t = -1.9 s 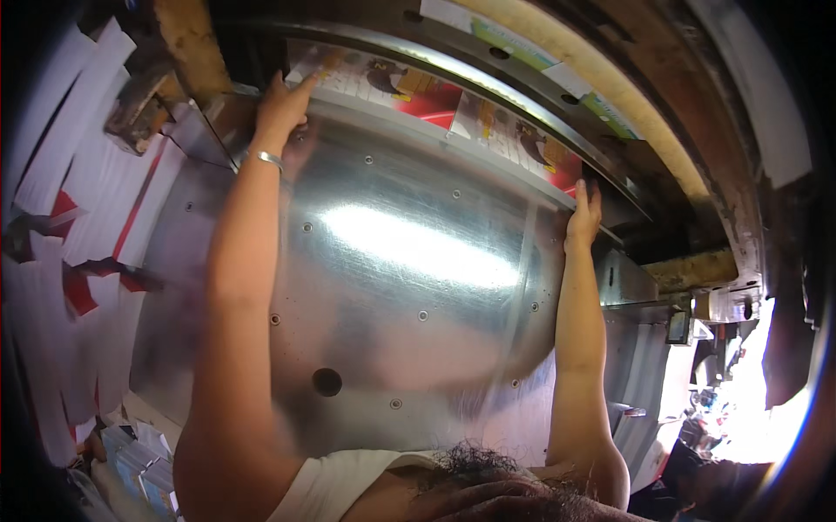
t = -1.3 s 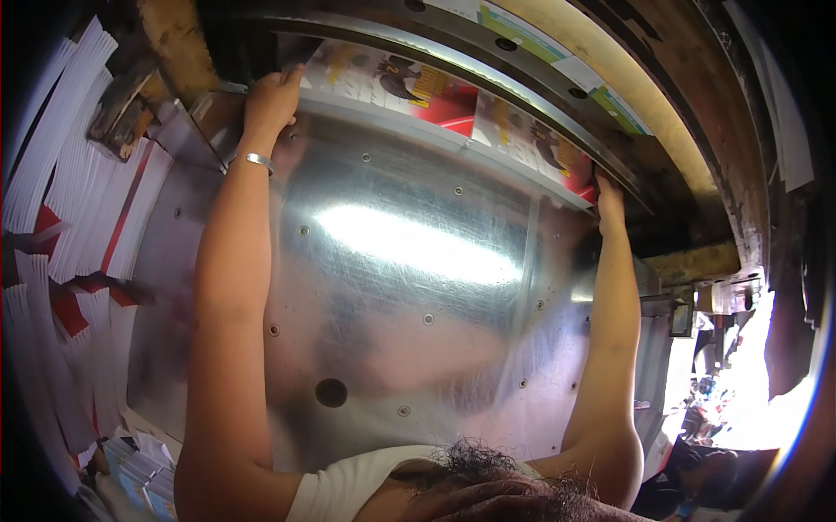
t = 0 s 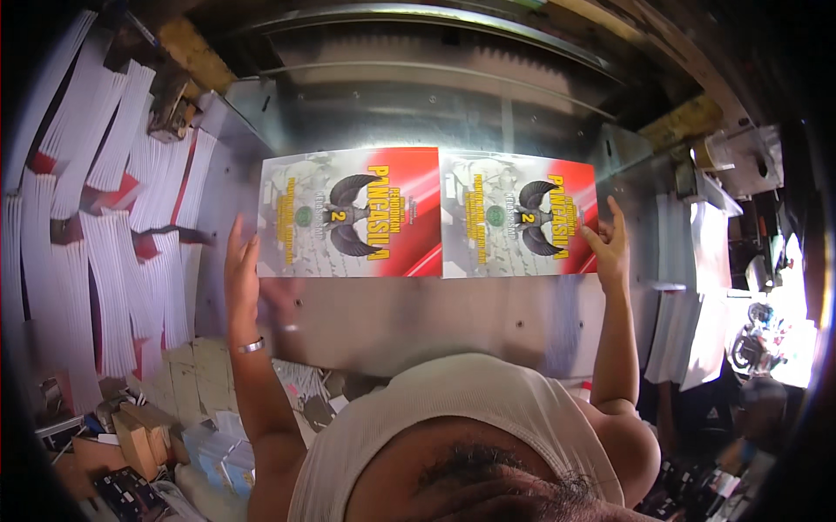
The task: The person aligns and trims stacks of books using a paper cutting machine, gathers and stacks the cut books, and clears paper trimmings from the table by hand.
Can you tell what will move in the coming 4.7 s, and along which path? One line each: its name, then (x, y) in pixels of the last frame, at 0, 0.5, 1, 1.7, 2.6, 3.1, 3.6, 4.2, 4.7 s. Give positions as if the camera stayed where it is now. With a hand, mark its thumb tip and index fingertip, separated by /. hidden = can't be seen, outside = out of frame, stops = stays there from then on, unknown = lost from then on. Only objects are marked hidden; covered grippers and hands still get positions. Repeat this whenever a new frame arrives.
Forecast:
stack of red and white books: (350, 213) (361, 238) (335, 280) (333, 294) (333, 294) (338, 305) (345, 317) (350, 287) (338, 277)
stack of red and white books: (519, 214) (534, 237) (528, 290) (456, 386) (366, 275) (350, 356) (372, 361) (374, 334) (362, 323)
left hand: (253, 236)/(247, 218) (259, 264)/(242, 246) (264, 301)/(233, 282) (250, 319)/(229, 295) (227, 353)/(202, 352) (299, 396)/(305, 376) (315, 406)/(270, 380) (314, 377)/(287, 349) (307, 375)/(290, 362)
right hand: (586, 227)/(609, 197) (557, 219)/(552, 147) (563, 296)/(561, 248) (579, 435)/(592, 405) (445, 281)/(462, 205) (422, 329)/(404, 249) (484, 327)/(466, 260) (461, 325)/(462, 284) (453, 306)/(454, 279)

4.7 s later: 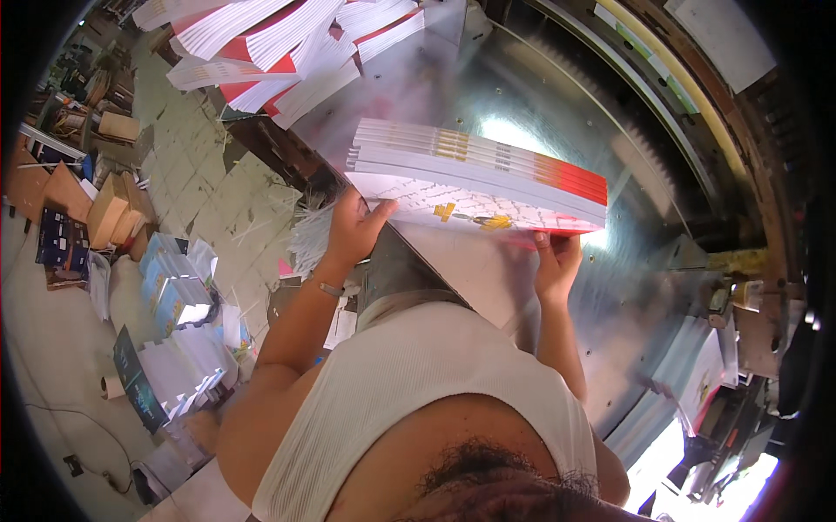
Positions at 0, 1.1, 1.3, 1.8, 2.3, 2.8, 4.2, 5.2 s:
stack of red and white books: (475, 191) (479, 193) (478, 190) (413, 141) (391, 117) (405, 116) stops
stack of red and white books: hidden hidden hidden hidden hidden hidden (710, 343) (718, 367)
left hand: (392, 201)/(388, 181) (382, 197)/(377, 188) (379, 193)/(373, 184) (337, 166)/(325, 162) (343, 141)/(344, 145) (350, 149)/(355, 153) (541, 250)/(550, 228) (534, 252)/(545, 226)
right hand: (540, 229)/(551, 215) (528, 229)/(538, 217) (525, 224)/(536, 210) (484, 125)/(483, 113) (465, 80)/(475, 71) (569, 234)/(573, 214) (700, 373)/(712, 361) (717, 397)/(726, 387)

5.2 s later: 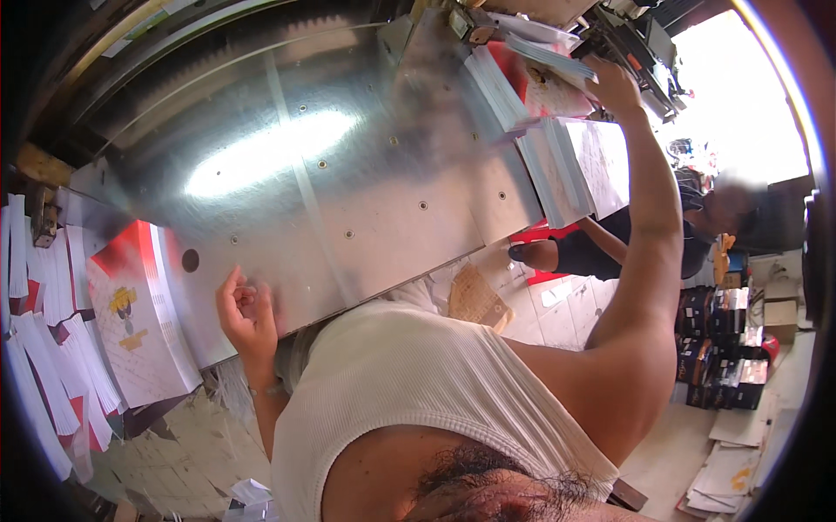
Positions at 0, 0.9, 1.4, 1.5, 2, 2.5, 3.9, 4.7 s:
stack of red and white books: (551, 59) (323, 198) (321, 220) (315, 223) (302, 211) (300, 203) (303, 210) (173, 338)
stack of red and white books: (542, 89) (542, 89) (542, 89) (542, 89) (528, 73) (521, 62) (599, 69) (434, 209)
left hand: (263, 290)/(238, 269) (262, 262)/(285, 232) (266, 260)/(269, 245) (259, 265)/(259, 250) (230, 252)/(245, 248) (226, 245)/(239, 239) (238, 253)/(239, 238) (155, 393)/(133, 364)
right hand: (590, 78)/(586, 61) (361, 203)/(364, 158) (427, 181)/(429, 174) (428, 190)/(429, 180) (483, 66)/(502, 42) (483, 59)/(481, 38) (644, 53)/(649, 47) (514, 218)/(530, 202)

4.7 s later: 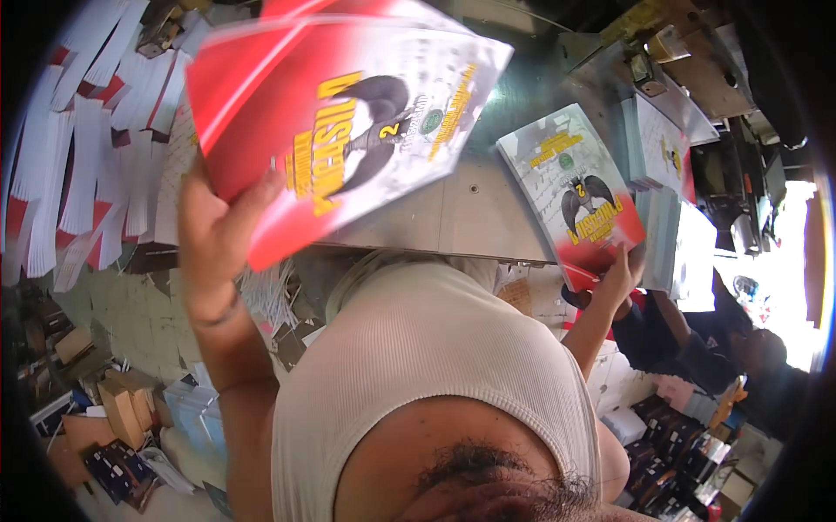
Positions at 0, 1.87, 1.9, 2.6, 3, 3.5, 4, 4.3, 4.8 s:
stack of red and white books: (346, 130) (412, 112) (414, 109) (377, 131) (377, 137) (381, 136) (381, 136) (376, 138) (354, 141)
red and white Pancasila book: hidden hidden hidden (475, 78) (465, 90) (500, 71) (527, 62) (518, 57) (482, 83)
left hand: (274, 171)/(268, 131) (296, 165)/(314, 120) (299, 161)/(315, 118) (311, 134)/(330, 140) (312, 137)/(328, 134) (317, 133)/(337, 134) (315, 135)/(336, 133) (311, 137)/(333, 135) (302, 144)/(321, 143)
right hand: (625, 241)/(638, 238) (445, 164)/(464, 134) (447, 160)/(469, 127) (488, 49)/(483, 55) (496, 70)/(491, 71) (534, 43)/(535, 30) (570, 56)/(563, 48) (563, 51)/(558, 51) (520, 54)/(506, 31)

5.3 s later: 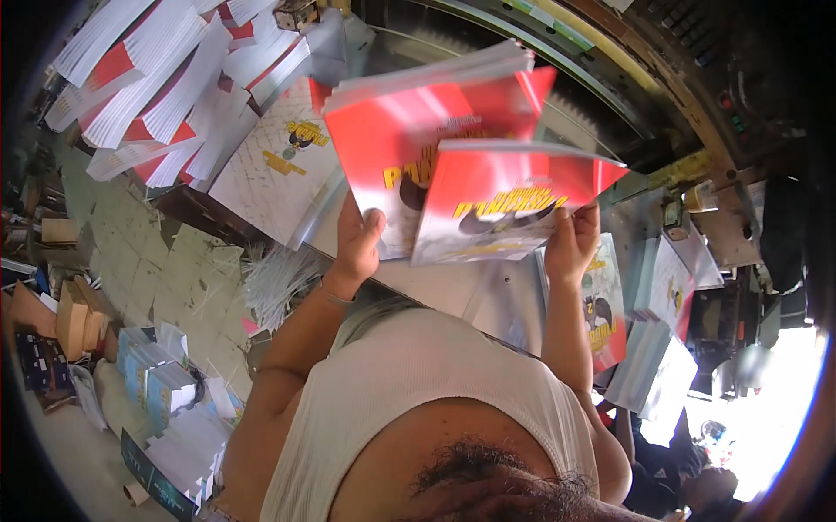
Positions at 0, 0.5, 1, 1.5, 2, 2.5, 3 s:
stack of red and white books: (425, 117) (479, 213) (462, 203) (431, 174) (438, 163) stops
red and white Pancasila book: (509, 198) (476, 240) hidden hidden hidden hidden hidden
left hand: (378, 212)/(376, 169) (381, 270)/(383, 217) (370, 219)/(375, 188) (352, 163)/(378, 142) (393, 152)/(385, 124) (358, 154)/(382, 132) (343, 162)/(358, 150)
right hand: (562, 207)/(573, 197) (531, 232)/(552, 201) (510, 273)/(536, 243) (493, 259)/(533, 232) (499, 246)/(537, 217) (477, 246)/(517, 217) (456, 247)/(496, 216)

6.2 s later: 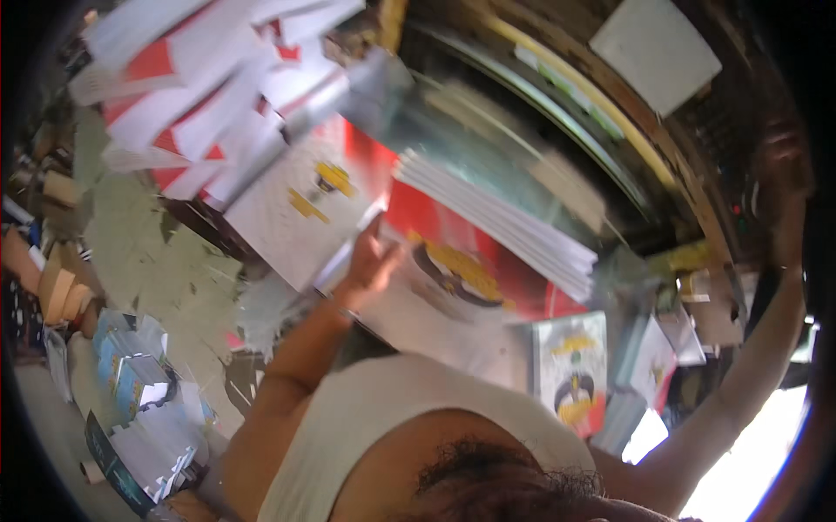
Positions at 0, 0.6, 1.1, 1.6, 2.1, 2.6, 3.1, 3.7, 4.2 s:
stack of red and white books: (483, 241) (485, 267) (559, 320) (490, 320) (479, 324) (507, 335) (535, 303) (573, 255) (574, 207)
stack of red and white books: (572, 372) (572, 372) (572, 372) (572, 372) (571, 372) (603, 360) (573, 334) (509, 283) (527, 256)
left hand: (404, 248)/(405, 212) (421, 261)/(413, 220) (465, 232)/(471, 212) (448, 303)/(445, 288) (435, 304)/(431, 291) (468, 302)/(473, 291) (550, 289)/(551, 284) (505, 231)/(526, 229) (489, 207)/(511, 204)

